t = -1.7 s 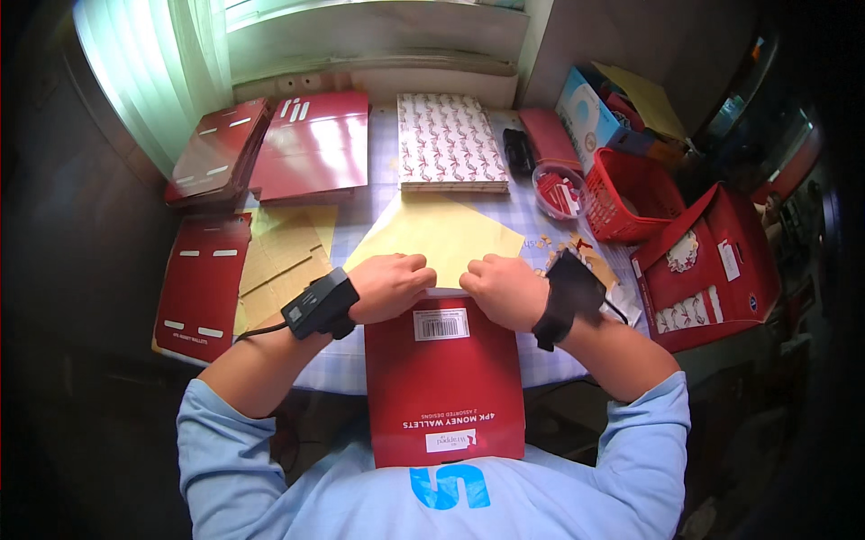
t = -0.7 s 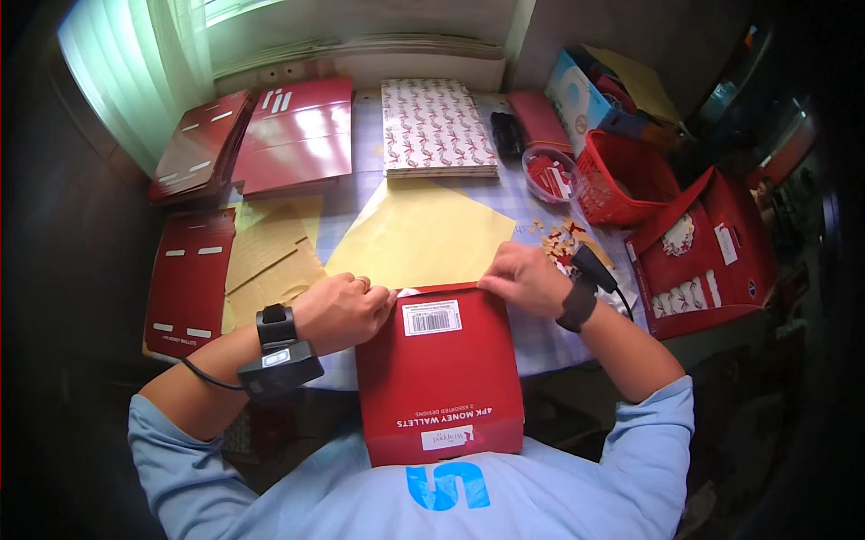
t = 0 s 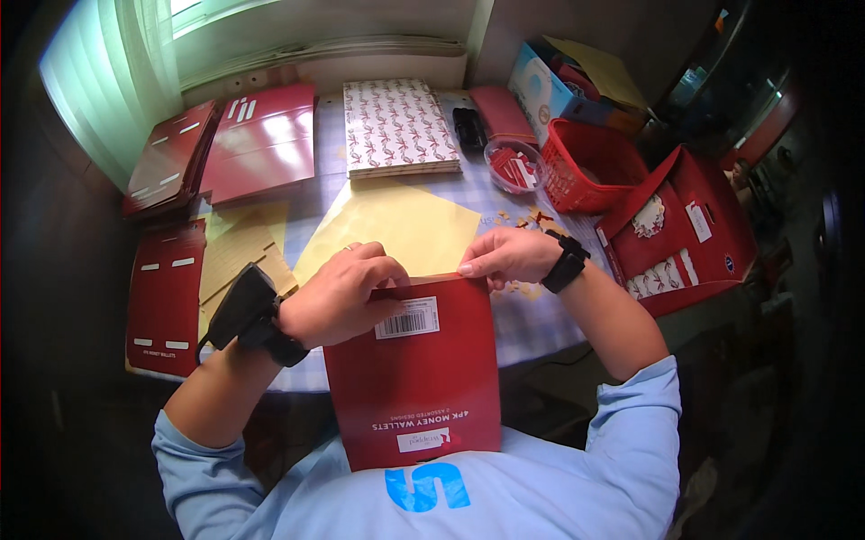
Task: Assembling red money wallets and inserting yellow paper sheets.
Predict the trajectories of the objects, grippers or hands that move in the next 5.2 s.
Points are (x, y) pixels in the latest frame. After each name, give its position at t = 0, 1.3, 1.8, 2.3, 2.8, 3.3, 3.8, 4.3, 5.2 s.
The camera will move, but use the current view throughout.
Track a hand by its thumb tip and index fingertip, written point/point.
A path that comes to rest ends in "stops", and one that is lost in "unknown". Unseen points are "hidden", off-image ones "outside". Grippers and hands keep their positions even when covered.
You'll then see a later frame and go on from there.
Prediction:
left hand: (397, 307)/(398, 290) (364, 287)/(351, 297) (368, 291)/(362, 303) (355, 295)/(350, 307) (354, 320)/(358, 282) (352, 317)/(347, 296) (344, 290)/(356, 286) (360, 317)/(362, 299) (330, 329)/(332, 314)
right hand: (461, 271)/(462, 280) (458, 284)/(451, 273) (395, 310)/(396, 295) (376, 316)/(372, 302) (383, 305)/(382, 295) (385, 309)/(384, 298) (383, 310)/(379, 298) (387, 309)/(391, 296) (441, 319)/(438, 299)

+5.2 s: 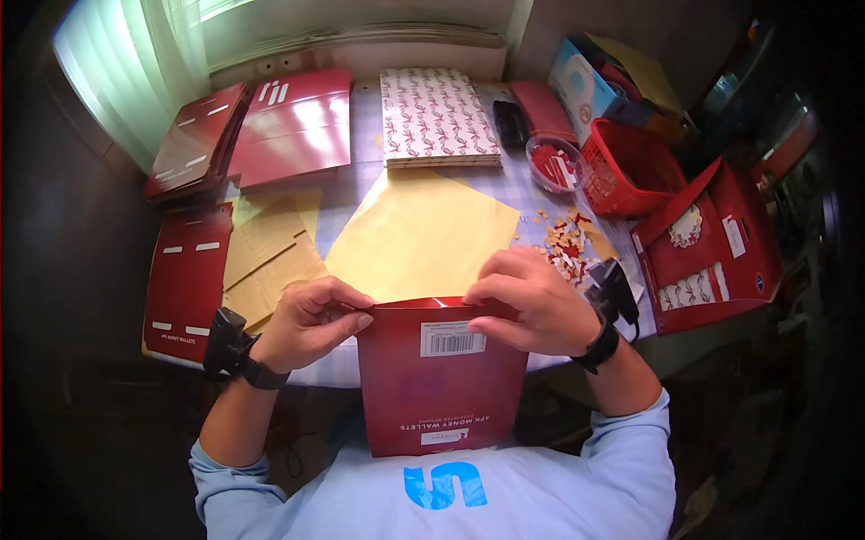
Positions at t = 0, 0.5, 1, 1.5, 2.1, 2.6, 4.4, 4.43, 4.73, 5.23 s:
red money wallet box: (442, 379) (438, 383) (442, 380) (437, 377) (441, 380) (450, 375) (434, 273) (433, 274) (435, 274) (440, 273)
left hand: (361, 323)/(365, 308) (360, 330)/(363, 314) (364, 324)/(369, 308) (362, 319)/(368, 301) (397, 327)/(416, 310) (377, 320)/(388, 300) (408, 366)/(412, 349) (408, 367)/(412, 349) (405, 367)/(411, 350) (393, 345)/(391, 328)
right hand: (477, 320)/(476, 299) (451, 329)/(459, 308) (449, 329)/(456, 309) (510, 321)/(501, 298) (514, 315)/(508, 302) (524, 320)/(518, 301) (468, 358)/(460, 339) (472, 356)/(463, 338) (480, 354)/(467, 342) (527, 323)/(531, 290)

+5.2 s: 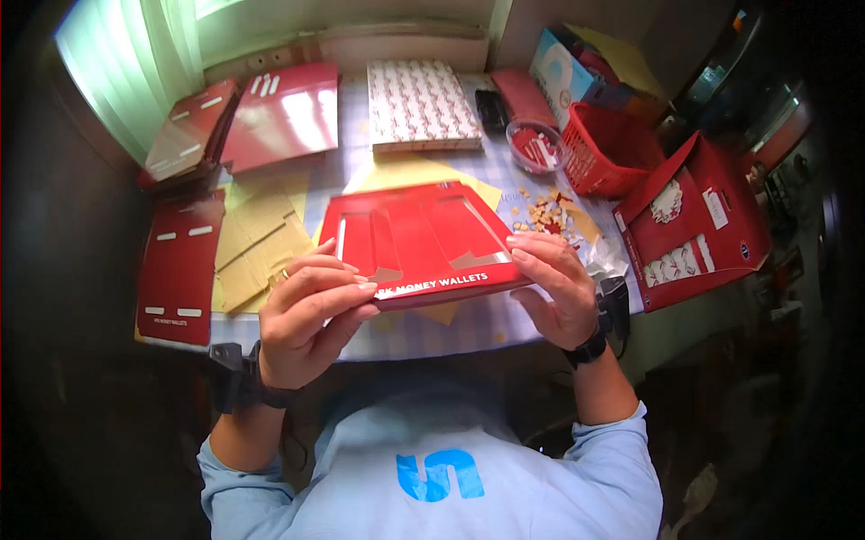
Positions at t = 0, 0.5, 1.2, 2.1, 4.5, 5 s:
red money wallet box: (420, 242) (429, 362) (413, 350) (420, 347) (418, 355) hidden
left hand: (376, 312)/(373, 292) (353, 341)/(362, 302) (368, 318)/(386, 298) (379, 298)/(395, 279) (389, 296)/(398, 282) unknown
right hand: (508, 292)/(510, 258) (530, 276)/(530, 260) (466, 309)/(453, 299) (446, 223)/(451, 221) (410, 211)/(413, 206) (411, 214)/(414, 211)

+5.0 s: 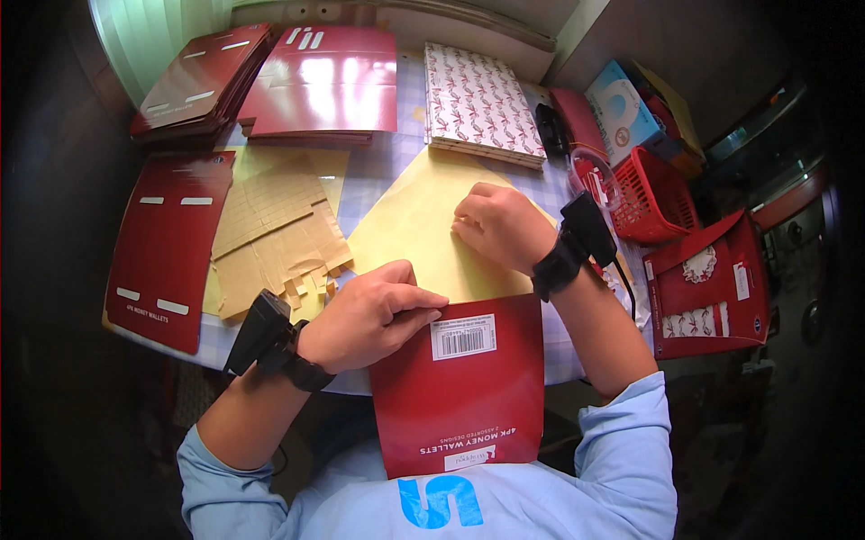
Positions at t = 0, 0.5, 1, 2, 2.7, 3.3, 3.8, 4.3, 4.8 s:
red money wallet box: hidden hidden hidden (459, 387) hidden hidden (458, 388) (458, 390) (480, 393)
small clear round sticker: hidden hidden hidden hidden (467, 292) (464, 297) (463, 310) hidden hidden
right hand: (460, 223)/(463, 221) (460, 233)/(461, 227) (467, 223)/(467, 220) (480, 207)/(480, 207) (490, 290)/(489, 287) (485, 298)/(488, 294) (491, 326)/(489, 310) (493, 336)/(479, 316) (510, 335)/(518, 307)

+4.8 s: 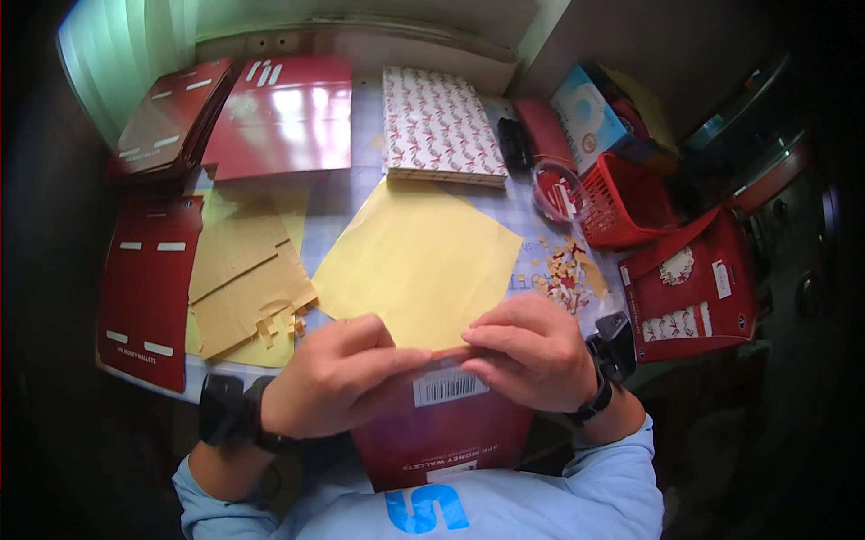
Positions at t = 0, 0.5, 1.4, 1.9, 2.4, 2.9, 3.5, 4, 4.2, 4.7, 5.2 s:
red money wallet box: (445, 421) (489, 424) (471, 446) (480, 454) (467, 455) (505, 469) (431, 339) (422, 333) (425, 330) (425, 337) (419, 346)
left hand: (405, 378)/(424, 357) (424, 437)/(477, 422) (420, 424)/(415, 393) (448, 430)/(445, 401) (416, 430)/(439, 412) (397, 472)/(402, 473) (330, 361)/(326, 324) (393, 378)/(389, 308) (400, 378)/(391, 303) (401, 377)/(400, 310) (392, 371)/(384, 318)
right hand: (472, 363)/(476, 337) (519, 413)/(528, 396) (543, 416)/(538, 394) (552, 421)/(545, 398) (541, 421)/(533, 398) (578, 455)/(595, 438) (466, 404)/(469, 376) (477, 299)/(473, 280) (472, 296)/(457, 282) (482, 310)/(473, 274) (429, 356)/(412, 314)

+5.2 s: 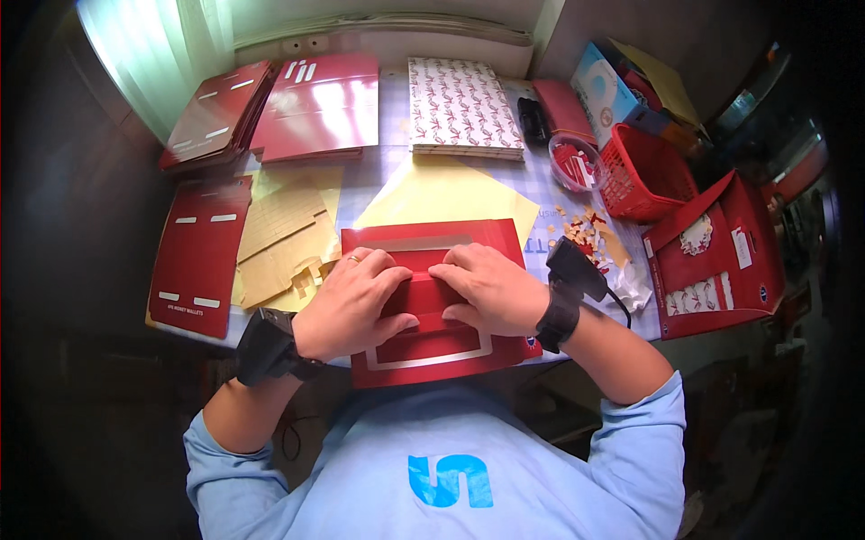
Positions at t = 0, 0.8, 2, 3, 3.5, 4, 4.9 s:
left hand: (412, 324)/(406, 276) (402, 310)/(396, 291) (405, 353)/(423, 291) (402, 349)/(421, 291) (413, 350)/(418, 292) (418, 350)/(420, 290) (426, 350)/(428, 290)
right hand: (448, 313)/(432, 273) (444, 296)/(448, 286) (448, 345)/(427, 284) (451, 341)/(430, 285) (490, 322)/(458, 291) (511, 308)/(501, 273) (495, 312)/(460, 297)

